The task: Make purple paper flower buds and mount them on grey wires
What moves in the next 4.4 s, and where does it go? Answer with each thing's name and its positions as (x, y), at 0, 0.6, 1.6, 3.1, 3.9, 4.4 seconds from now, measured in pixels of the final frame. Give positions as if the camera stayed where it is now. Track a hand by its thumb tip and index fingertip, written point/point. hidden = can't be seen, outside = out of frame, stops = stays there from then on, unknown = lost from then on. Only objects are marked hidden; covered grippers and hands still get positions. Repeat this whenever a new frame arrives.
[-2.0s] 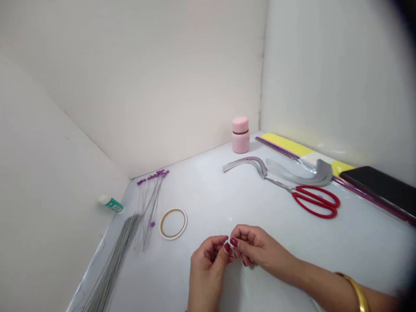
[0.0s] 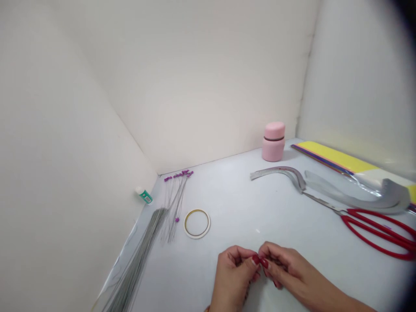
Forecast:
narrow silvery-white paper strip: (260, 265) (260, 261) (257, 257) (262, 255) (265, 264) (263, 263)
left hand: (262, 256)/(258, 260) (259, 255)/(260, 258) (259, 255)/(253, 252) (259, 257)/(262, 260) (263, 257)/(265, 271) (259, 253)/(268, 271)
right hand: (259, 260)/(264, 272) (261, 260)/(267, 269) (262, 261)/(267, 269) (265, 253)/(269, 265) (270, 267)/(273, 278) (268, 256)/(273, 273)

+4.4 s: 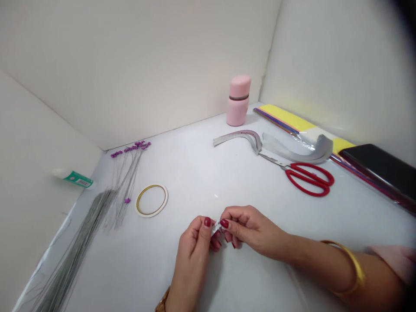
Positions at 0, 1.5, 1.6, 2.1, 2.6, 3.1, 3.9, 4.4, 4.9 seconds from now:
narrow silvery-white paper strip: (216, 229) (195, 225) (195, 225) (199, 223) (202, 219) (206, 221) (210, 213) stops
left hand: (213, 220)/(221, 234) (220, 227)/(223, 234) (220, 225)/(223, 235) (221, 224)/(222, 237) (212, 221)/(222, 238) (220, 238)/(230, 237) (222, 228)/(214, 228) (220, 226)/(221, 228) (219, 226)/(221, 227)
right hand: (221, 222)/(225, 235) (220, 230)/(226, 242) (223, 233)/(227, 245) (225, 235)/(229, 248) (221, 220)/(228, 233) (222, 221)/(227, 234) (221, 228)/(226, 238) (221, 223)/(225, 233) (220, 227)/(224, 236)

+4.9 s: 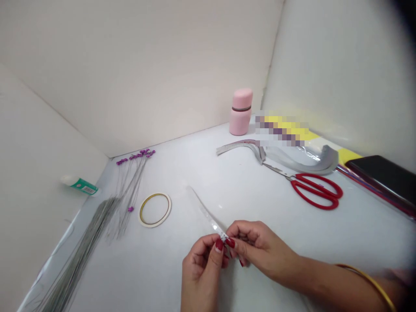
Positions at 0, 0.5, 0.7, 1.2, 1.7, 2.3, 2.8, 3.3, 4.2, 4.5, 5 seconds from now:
narrow silvery-white paper strip: (214, 224) (214, 224) (214, 227) (215, 229) (217, 230) (227, 231) (227, 233) (224, 248) (234, 256) (232, 248) (230, 252)
left hand: (224, 240)/(227, 240) (222, 237)/(227, 244) (222, 237)/(225, 245) (226, 240)/(225, 247) (228, 242)/(226, 251) (229, 247)/(227, 254) (225, 247)/(229, 242) (220, 236)/(222, 239) (223, 252)/(234, 238) (216, 238)/(224, 234) (222, 242)/(228, 251)
right hand: (226, 241)/(230, 251) (226, 240)/(229, 250) (226, 243)/(229, 251) (226, 244)/(230, 253) (234, 235)/(222, 233) (233, 246)/(230, 256) (227, 246)/(228, 257) (225, 255)/(226, 262) (229, 246)/(227, 257) (230, 240)/(225, 252) (226, 249)/(227, 261)

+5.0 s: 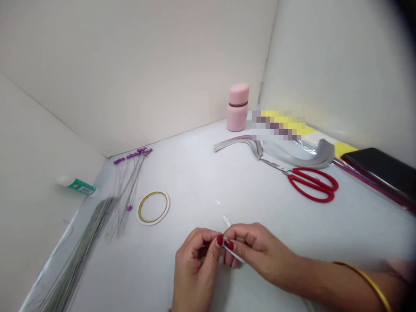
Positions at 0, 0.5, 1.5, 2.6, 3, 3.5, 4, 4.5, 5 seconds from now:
narrow silvery-white paper strip: (228, 247) (223, 237) (222, 235) (223, 235) (232, 251) (228, 246) (226, 239) (225, 237) (222, 237)
left hand: (219, 238)/(225, 246) (221, 239)/(221, 241) (216, 241)/(221, 239) (219, 235)/(222, 237) (214, 243)/(225, 235) (216, 238)/(220, 230) (222, 242)/(227, 234) (223, 239)/(227, 236) (220, 237)/(221, 239)
right hand: (223, 244)/(224, 256) (222, 241)/(222, 250) (224, 241)/(220, 250) (221, 241)/(227, 248) (223, 239)/(225, 249) (225, 235)/(221, 247) (225, 240)/(228, 250) stops

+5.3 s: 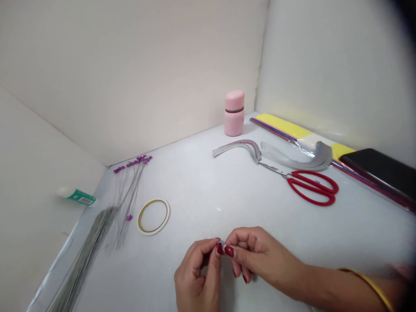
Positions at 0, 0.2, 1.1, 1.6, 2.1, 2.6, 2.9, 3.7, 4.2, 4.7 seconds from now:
narrow silvery-white paper strip: (223, 246) (225, 246) (224, 243) (224, 244) (226, 246) (230, 249) (224, 246) (227, 248) (243, 266) (243, 265)
right hand: (221, 250)/(226, 259) (224, 248)/(227, 259) (223, 247)/(230, 254) (225, 249)/(228, 256) (226, 247)/(230, 255) (224, 244)/(223, 253) (224, 248)/(227, 256) (225, 250)/(228, 257) (227, 246)/(222, 251) (227, 245)/(225, 255)

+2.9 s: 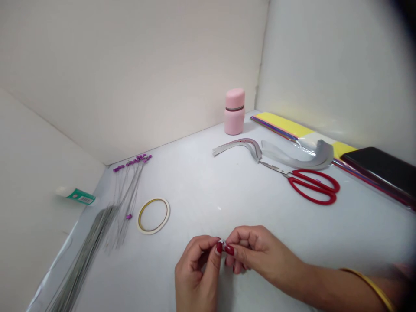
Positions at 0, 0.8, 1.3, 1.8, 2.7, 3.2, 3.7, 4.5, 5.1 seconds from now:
narrow silvery-white paper strip: (224, 245) (227, 247) (243, 266) (243, 265) (239, 268) (238, 266) (240, 263) (225, 242) (224, 244)
left hand: (221, 247)/(224, 246) (218, 255)/(229, 249) (219, 254)/(228, 248) (223, 249)/(226, 243) (218, 254)/(229, 243) (221, 244)/(218, 238) (225, 248)/(227, 245) (217, 252)/(228, 248) (225, 246)/(223, 243)
right hand: (224, 248)/(227, 255) (225, 249)/(228, 256) (227, 245)/(222, 250) (227, 244)/(225, 254) (225, 248)/(226, 251) (225, 247)/(224, 250) (224, 247)/(222, 236) (224, 248)/(225, 253) (222, 246)/(227, 254)

